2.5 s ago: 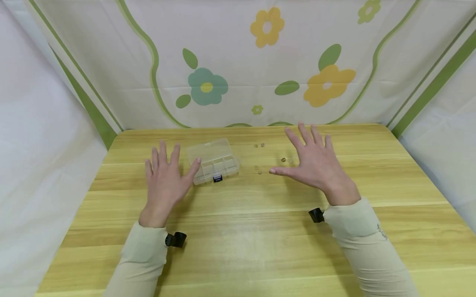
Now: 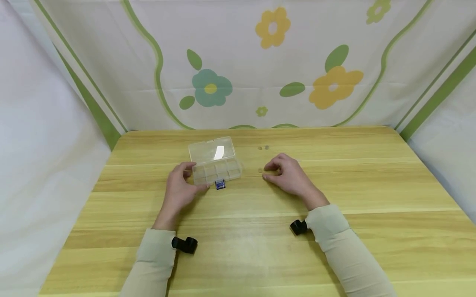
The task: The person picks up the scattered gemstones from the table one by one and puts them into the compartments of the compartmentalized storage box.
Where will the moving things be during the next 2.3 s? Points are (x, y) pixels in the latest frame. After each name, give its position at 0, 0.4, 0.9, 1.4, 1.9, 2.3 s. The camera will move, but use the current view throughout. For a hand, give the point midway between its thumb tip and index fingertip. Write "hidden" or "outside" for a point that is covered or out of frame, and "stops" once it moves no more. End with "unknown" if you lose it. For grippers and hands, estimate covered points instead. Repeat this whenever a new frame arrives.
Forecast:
small amber gemstone: (263, 176) (263, 176) (263, 176) (258, 174) (250, 171) (245, 169)
right hand: (265, 175) (265, 176) (265, 176) (259, 175) (251, 172) (246, 170)

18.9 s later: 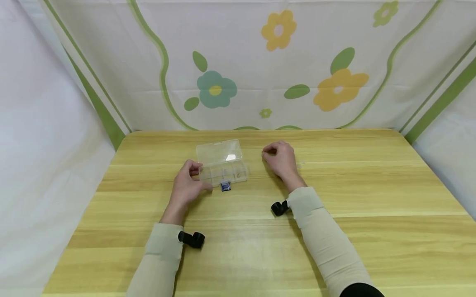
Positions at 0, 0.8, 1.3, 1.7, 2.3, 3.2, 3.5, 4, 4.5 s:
small tan gemstone: (263, 152) (258, 150) (245, 157) (236, 162) (232, 169) hidden hidden hidden hidden
right hand: (263, 152) (258, 152) (245, 159) (236, 165) (233, 170) (234, 170) (238, 166) (250, 165) (262, 163)

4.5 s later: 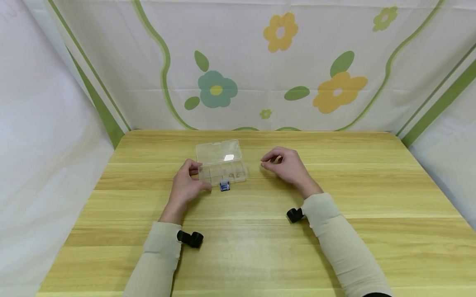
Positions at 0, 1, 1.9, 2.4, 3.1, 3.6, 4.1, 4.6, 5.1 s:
small brown gemstone: (291, 165) (291, 165) (290, 167) (289, 167) (279, 164) (265, 162) (249, 164) (237, 165) (227, 169)
right hand: (262, 163) (290, 158) (293, 166) (292, 166) (282, 164) (267, 162) (250, 164) (238, 166) (227, 170)

